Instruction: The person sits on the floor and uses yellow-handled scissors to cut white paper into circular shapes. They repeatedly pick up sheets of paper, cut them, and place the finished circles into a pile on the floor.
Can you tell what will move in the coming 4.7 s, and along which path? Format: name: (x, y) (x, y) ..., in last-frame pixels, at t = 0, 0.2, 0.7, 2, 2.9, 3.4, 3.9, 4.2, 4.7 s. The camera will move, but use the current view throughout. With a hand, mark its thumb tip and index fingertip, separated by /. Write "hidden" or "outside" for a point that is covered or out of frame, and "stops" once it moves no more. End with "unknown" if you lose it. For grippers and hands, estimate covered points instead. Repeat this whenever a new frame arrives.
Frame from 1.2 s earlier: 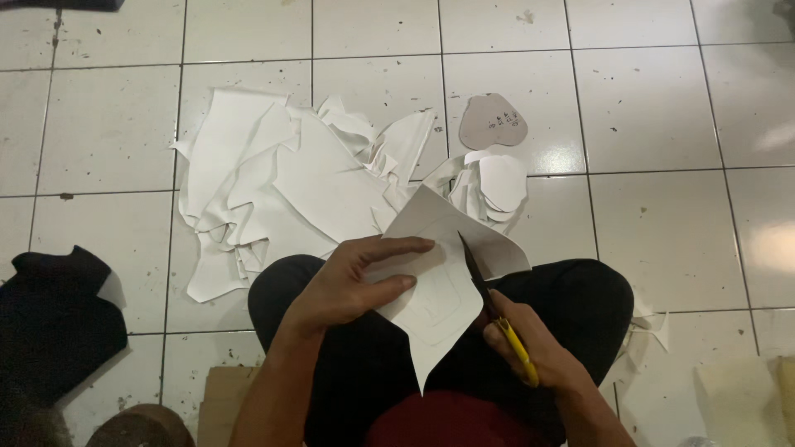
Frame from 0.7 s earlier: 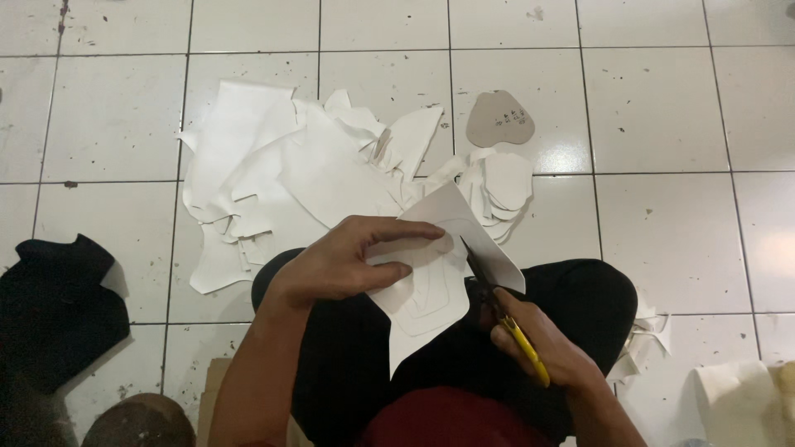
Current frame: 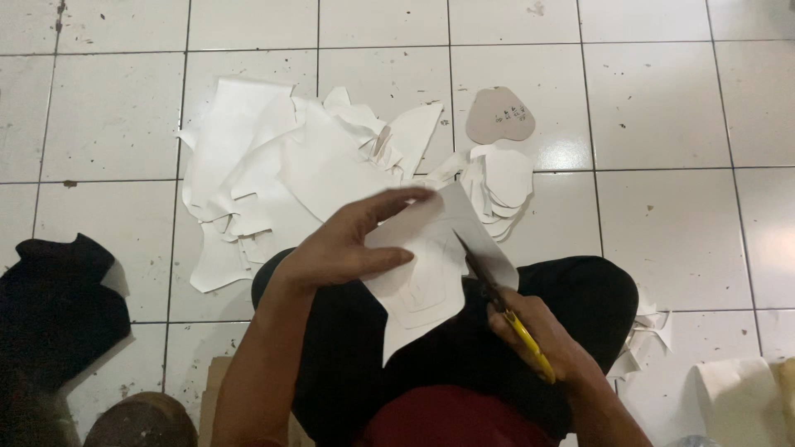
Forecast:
yellow-handled scissors: (503, 309) (507, 276) (494, 278) (491, 279) (471, 275) (464, 283) (476, 285) (475, 293) (475, 295)
white paper sheet with traced outline: (431, 263) (465, 221) (460, 220) (442, 199) (457, 179) (428, 186) (438, 194) (450, 198) (456, 201)
left hand: (400, 254)/(424, 195) (365, 210)/(404, 170) (427, 250)/(427, 234) (384, 206)/(368, 164) (428, 229)/(420, 201) (448, 232)/(429, 210) (445, 236)/(424, 213) (435, 233)/(421, 201) (434, 236)/(421, 197)
right hand: (492, 316)/(498, 331) (499, 285)/(493, 304) (477, 293)/(461, 300) (477, 293)/(474, 305) (459, 293)/(445, 305) (449, 295)/(445, 300) (467, 294)/(460, 310) (463, 300)/(463, 313) (461, 304)/(461, 317)

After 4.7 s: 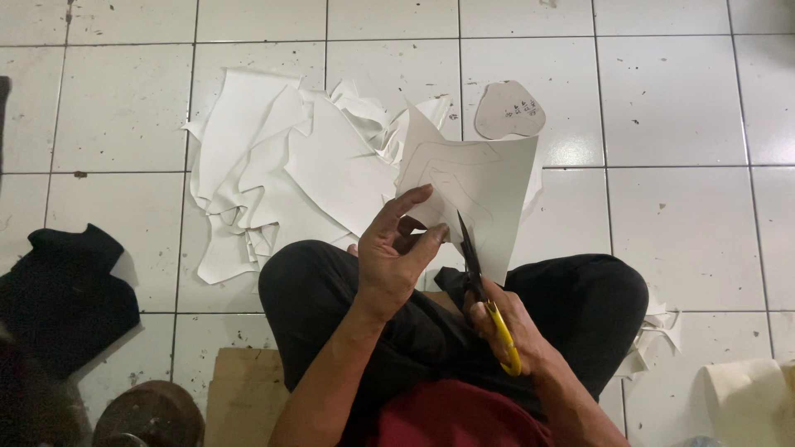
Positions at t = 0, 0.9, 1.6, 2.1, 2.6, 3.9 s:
white paper sheet with traced outline: (467, 196) (468, 196) (450, 218) (455, 237) (463, 231) (485, 212)
left hand: (443, 232)/(431, 191) (434, 229)/(433, 188) (423, 215)/(431, 196) (439, 229)/(446, 194) (433, 236)/(444, 203) (463, 248)/(461, 196)

